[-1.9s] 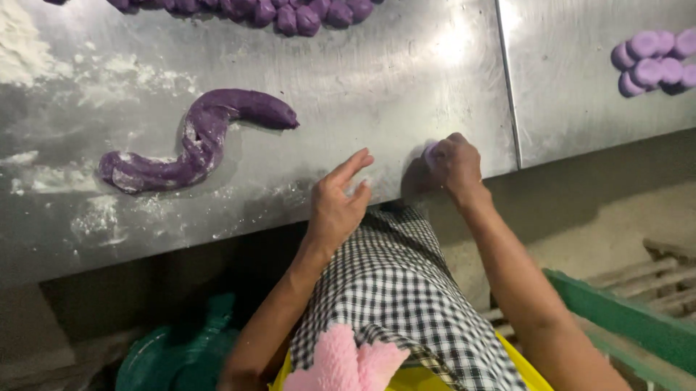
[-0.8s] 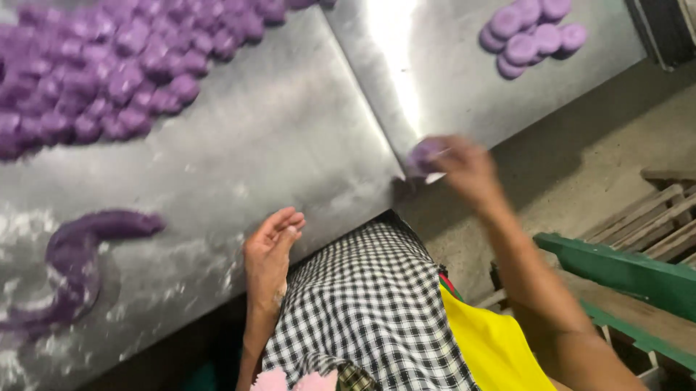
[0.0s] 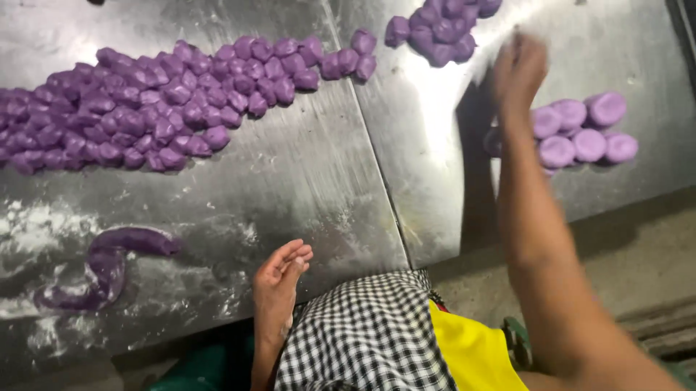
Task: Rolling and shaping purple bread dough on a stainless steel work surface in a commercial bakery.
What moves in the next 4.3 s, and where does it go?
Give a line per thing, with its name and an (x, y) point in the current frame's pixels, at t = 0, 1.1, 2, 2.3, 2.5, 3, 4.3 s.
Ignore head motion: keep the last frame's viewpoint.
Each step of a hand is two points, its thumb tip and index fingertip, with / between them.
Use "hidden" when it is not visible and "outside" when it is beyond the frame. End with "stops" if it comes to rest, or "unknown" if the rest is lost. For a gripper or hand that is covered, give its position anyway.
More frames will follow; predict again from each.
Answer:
light purple dough piece: hidden (177, 323) (179, 318) (241, 302) (285, 295) (290, 305) (275, 274)
dark purple filling lump: hidden hidden (179, 301) (228, 325) hidden hidden hidden
left hand: (298, 258)/(298, 242) (158, 347)/(160, 333) (147, 333)/(161, 323) (222, 348)/(220, 313) (268, 338)/(263, 309) (274, 322)/(270, 307) (131, 361)/(123, 331)
right hand: (506, 55)/(511, 46) (157, 310)/(150, 295) (181, 309)/(184, 297) (242, 316)/(244, 305) (280, 314)/(282, 290) (281, 318)/(276, 308) (255, 277)/(262, 276)

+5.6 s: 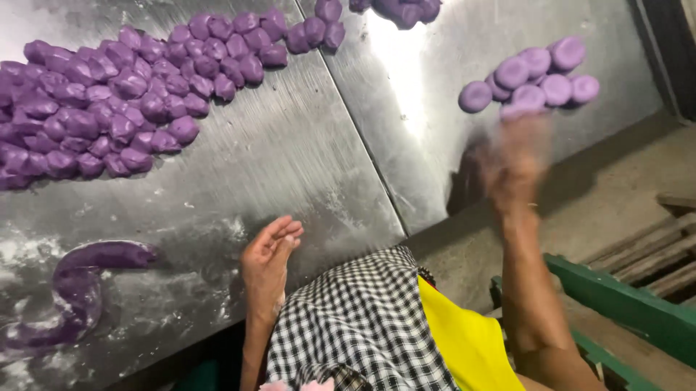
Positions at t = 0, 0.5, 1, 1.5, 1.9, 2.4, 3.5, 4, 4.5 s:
light purple dough piece: hidden hidden hidden hidden (223, 272) (122, 386) (200, 333) (274, 326) (283, 304)
left hand: (290, 239)/(289, 222) (275, 242)/(272, 226) (262, 244)/(255, 226) (253, 278)/(249, 258) (222, 293)/(209, 268) (119, 390)/(119, 375) (212, 361)/(207, 326) (267, 330)/(258, 309) (275, 304)/(266, 289)
right hand: (503, 156)/(515, 138) outside outside outside (234, 270)/(227, 259) (124, 303)/(117, 281) (218, 328)/(216, 316) (278, 308)/(271, 309) (281, 304)/(275, 296)

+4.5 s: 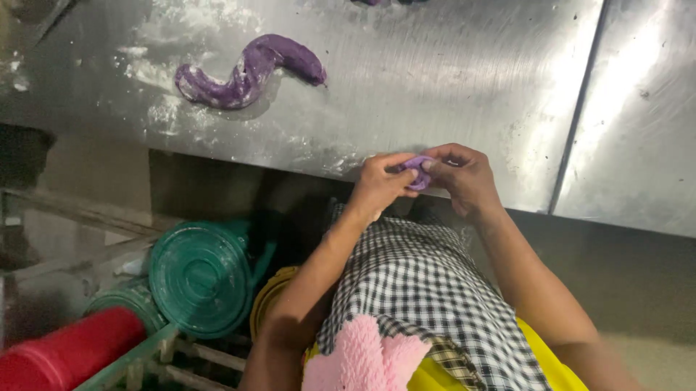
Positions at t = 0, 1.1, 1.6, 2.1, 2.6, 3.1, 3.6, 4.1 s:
light purple dough piece: (419, 173) (428, 150) (437, 151) (446, 151) (486, 163) (535, 178) outside outside
left hand: (407, 170)/(406, 154) (429, 153)/(431, 145) (428, 145)/(432, 141) (333, 137)/(342, 118) (284, 161)/(295, 146) (356, 132)/(363, 122) (440, 118)/(443, 110) (374, 145)/(377, 135)
right hand: (427, 166)/(425, 157) (448, 158)/(449, 141) (437, 159)/(436, 146) (440, 144)/(442, 147) (441, 98)/(481, 76) (545, 166)/(567, 146) outside outside

